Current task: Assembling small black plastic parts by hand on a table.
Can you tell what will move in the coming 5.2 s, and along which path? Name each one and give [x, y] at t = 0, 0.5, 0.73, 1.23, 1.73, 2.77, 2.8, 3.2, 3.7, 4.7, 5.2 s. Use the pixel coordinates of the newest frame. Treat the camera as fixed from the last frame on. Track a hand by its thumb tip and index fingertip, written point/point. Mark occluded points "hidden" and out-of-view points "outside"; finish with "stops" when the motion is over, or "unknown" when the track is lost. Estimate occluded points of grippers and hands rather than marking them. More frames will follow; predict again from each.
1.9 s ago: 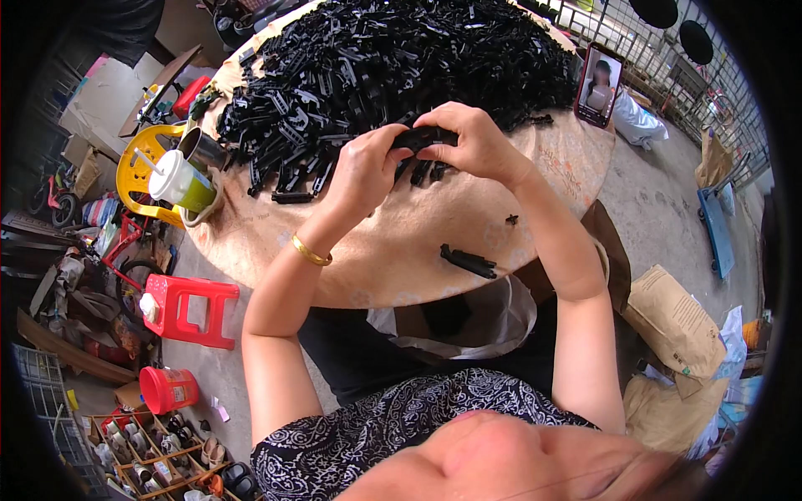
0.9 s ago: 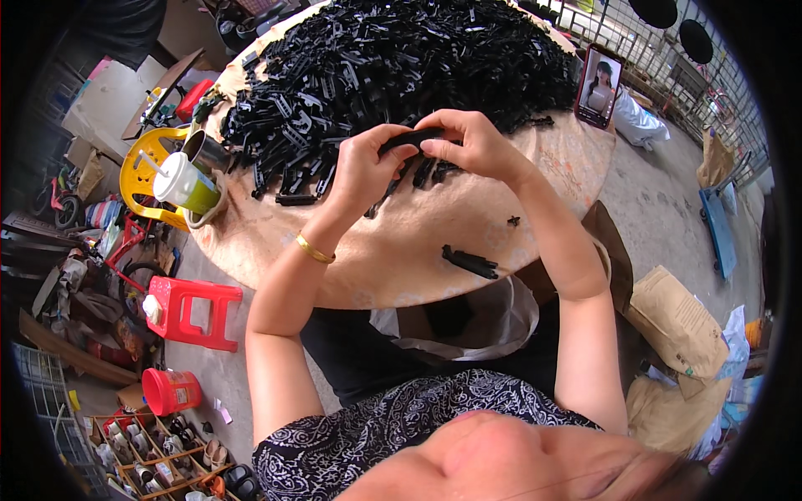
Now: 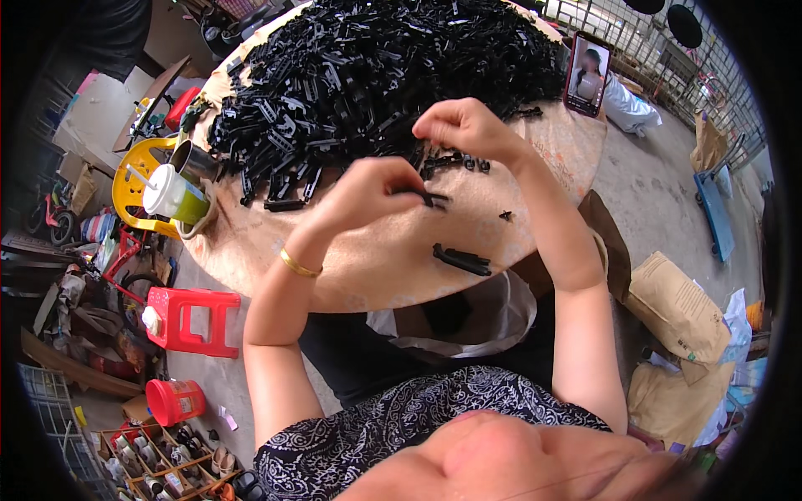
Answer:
black plastic clip: [424, 195] [443, 235] stops
black plastic clip: hidden [393, 148] [385, 144] [396, 137] [400, 144] [389, 146] [387, 146] [443, 220] stops
black plastic clip: hidden hidden hidden hidden hidden hidden hidden hidden [375, 140] [389, 140] [397, 144]
left hand: [421, 201]/[421, 188] [387, 160]/[378, 148] [388, 151]/[384, 130] [392, 151]/[385, 125] [398, 158]/[393, 134] [396, 155]/[392, 144] [396, 155]/[392, 145] [391, 169]/[389, 160] [372, 130]/[371, 137] [384, 155]/[381, 132] [392, 155]/[391, 135]
right hand: [422, 133]/[417, 134] [417, 135]/[404, 126] [410, 149]/[395, 134] [405, 146]/[404, 116] [412, 156]/[406, 135] [408, 148]/[399, 138] [407, 147]/[398, 137] [416, 174]/[409, 165] [406, 149]/[389, 136] [401, 152]/[396, 117] [409, 154]/[407, 135]

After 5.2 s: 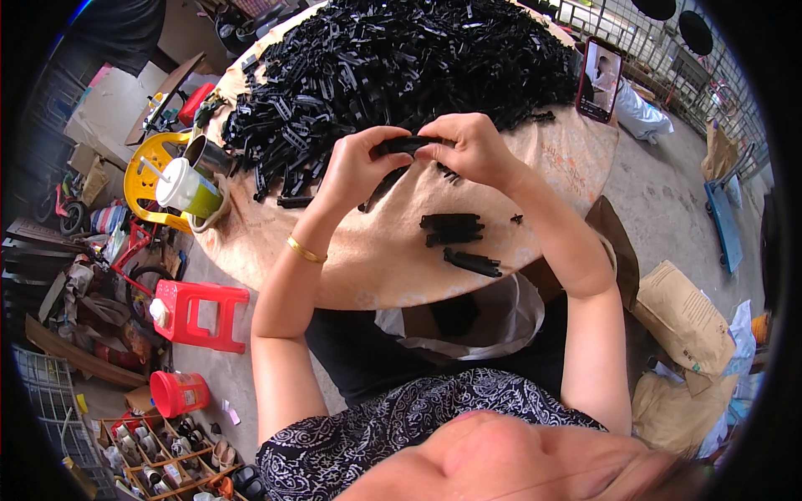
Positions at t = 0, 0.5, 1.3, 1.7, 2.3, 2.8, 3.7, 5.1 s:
black plastic clip: [411, 144] [461, 207] stops
black plastic clip: hidden hidden [405, 138] [410, 137] [405, 141] [409, 145] [429, 208] [429, 208]
left hand: [406, 155]/[405, 135] [397, 158]/[403, 140] [387, 132]/[399, 125] [404, 140]/[402, 118] [407, 153]/[403, 131] [411, 159]/[410, 139] [392, 118]/[378, 103] [409, 149]/[412, 127]
right hand: [423, 155]/[421, 136] [452, 171]/[448, 160] [417, 139]/[408, 125] [419, 144]/[410, 108] [422, 155]/[413, 129] [424, 155]/[419, 142] [437, 131]/[426, 107] [428, 148]/[422, 124]

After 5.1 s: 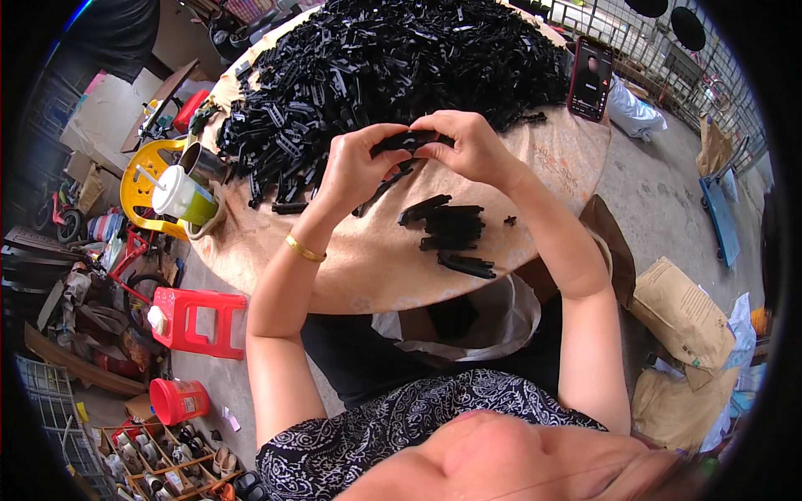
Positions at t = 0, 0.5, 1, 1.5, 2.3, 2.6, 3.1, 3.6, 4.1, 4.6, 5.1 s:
black plastic clip: [411, 140] [408, 156] [438, 196] stops
black plastic clip: hidden hidden hidden [368, 107] [391, 141] [392, 143] [409, 133] [415, 142] [430, 206] [418, 218] [418, 218]
left hand: [402, 154]/[404, 132] [406, 167]/[411, 149] [376, 116]/[348, 111] [356, 118]/[356, 114] [403, 151]/[395, 145] [401, 151]/[396, 144] [399, 145]/[397, 134] [404, 150]/[402, 138] [440, 221]/[440, 198] [357, 131]/[355, 132] [378, 118]/[386, 111]
right hand: [421, 153]/[414, 128] [423, 132]/[415, 130] [423, 153]/[421, 140] [414, 135]/[409, 117] [417, 143]/[405, 124] [414, 147]/[405, 133] [415, 132]/[418, 100] [419, 155]/[414, 133] [424, 150]/[418, 130] [421, 136]/[417, 127] [409, 140]/[399, 126]

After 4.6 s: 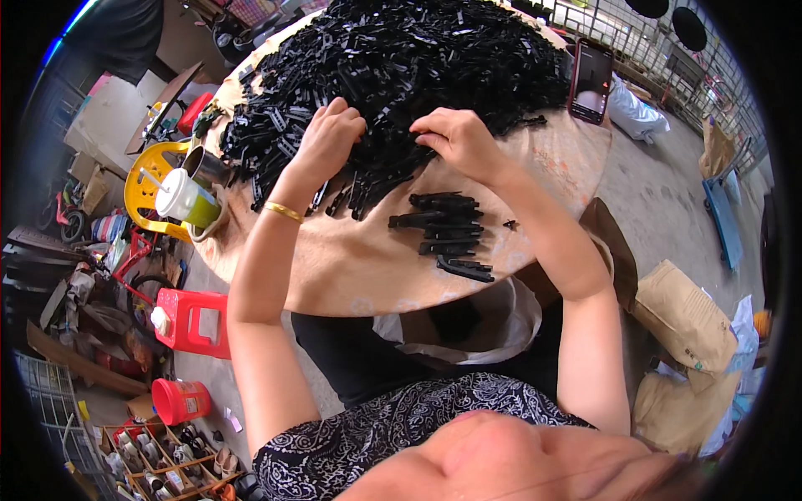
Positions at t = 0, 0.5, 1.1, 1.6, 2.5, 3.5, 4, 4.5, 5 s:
black plastic clip: hidden [389, 139] [403, 143] [402, 146] [441, 206] [441, 206] [441, 206] [441, 206] hidden
black plastic clip: hidden hidden hidden hidden hidden [397, 138] [401, 147] [400, 151] [422, 215]
left hand: [356, 135]/[354, 137] [377, 123]/[385, 116] [395, 152]/[394, 131] [400, 157]/[394, 136] [377, 126]/[354, 122] [382, 136]/[389, 128] [392, 158]/[388, 137] [392, 163]/[390, 145] [393, 126]/[392, 114]
right hand: [419, 140]/[415, 131] [406, 145]/[397, 131] [407, 162]/[408, 132] [414, 162]/[411, 139] [425, 159]/[422, 157] [418, 147]/[416, 142] [410, 163]/[405, 137] [411, 166]/[409, 147] [426, 163]/[425, 154]

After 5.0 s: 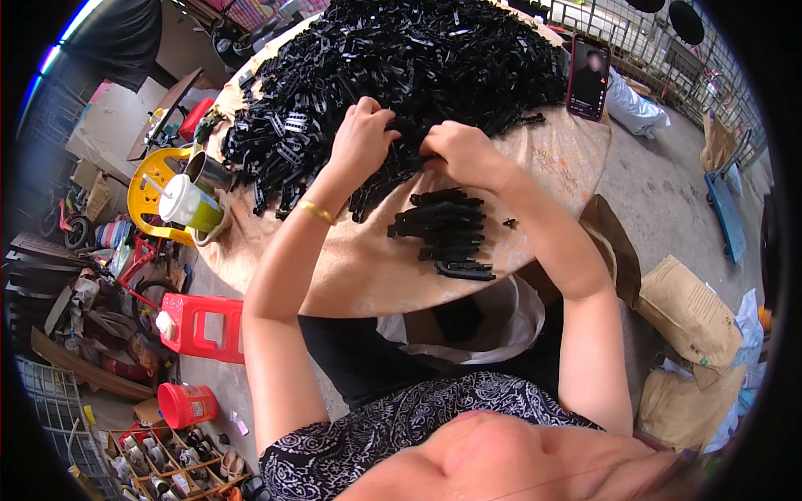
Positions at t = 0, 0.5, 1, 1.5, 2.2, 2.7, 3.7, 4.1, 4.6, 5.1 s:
black plastic clip: hidden [402, 144] [414, 148] [411, 148] [426, 219] hidden hidden hidden hidden hidden
black plastic clip: hidden hidden hidden hidden hidden [339, 92] [410, 140] [409, 156] [438, 199] [438, 199]
left hand: [394, 128]/[392, 116] [409, 156]/[408, 135] [395, 147]/[401, 136] [402, 157]/[400, 139] [404, 141]/[395, 131] [353, 90]/[335, 87] [401, 151]/[395, 130] [408, 165]/[406, 149] [361, 82]/[333, 84] [352, 101]/[346, 92]
right hand: [427, 164]/[426, 155] [417, 139]/[411, 131] [414, 166]/[402, 138] [418, 159]/[412, 137] [423, 170]/[420, 158] [420, 138]/[411, 125] [418, 154]/[416, 134] [418, 139]/[413, 134] [427, 157]/[423, 154] [422, 151]/[415, 145]

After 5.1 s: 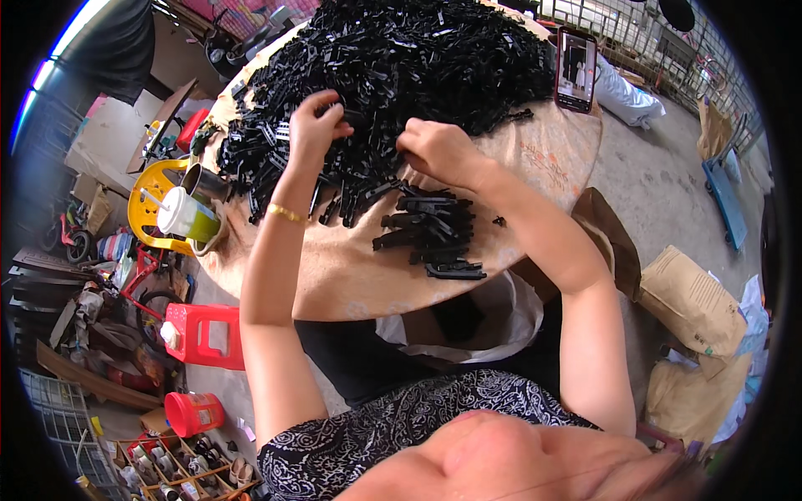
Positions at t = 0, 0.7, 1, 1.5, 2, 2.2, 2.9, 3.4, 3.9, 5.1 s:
black plastic clip: [338, 115] [392, 155] [387, 146] [392, 149] [412, 199] [423, 241] [423, 241] [423, 241] [423, 241] hidden
black plastic clip: hidden hidden hidden hidden hidden hidden [330, 123] [379, 137] [397, 143] [431, 214]
left hand: [340, 107]/[334, 98] [373, 142]/[388, 141] [381, 153]/[380, 133] [385, 157]/[385, 143] [413, 212]/[412, 194] [412, 213]/[411, 196] [331, 128]/[324, 117] [385, 143]/[376, 131] [380, 153]/[380, 136] [302, 162]/[305, 143]
right hand: [411, 153]/[405, 147] [406, 161]/[387, 150] [399, 165]/[392, 138] [400, 162]/[400, 141] [419, 129]/[431, 130] [434, 150]/[449, 139] [411, 134]/[404, 126] [402, 146]/[398, 133] [403, 160]/[404, 135] [459, 113]/[461, 106]

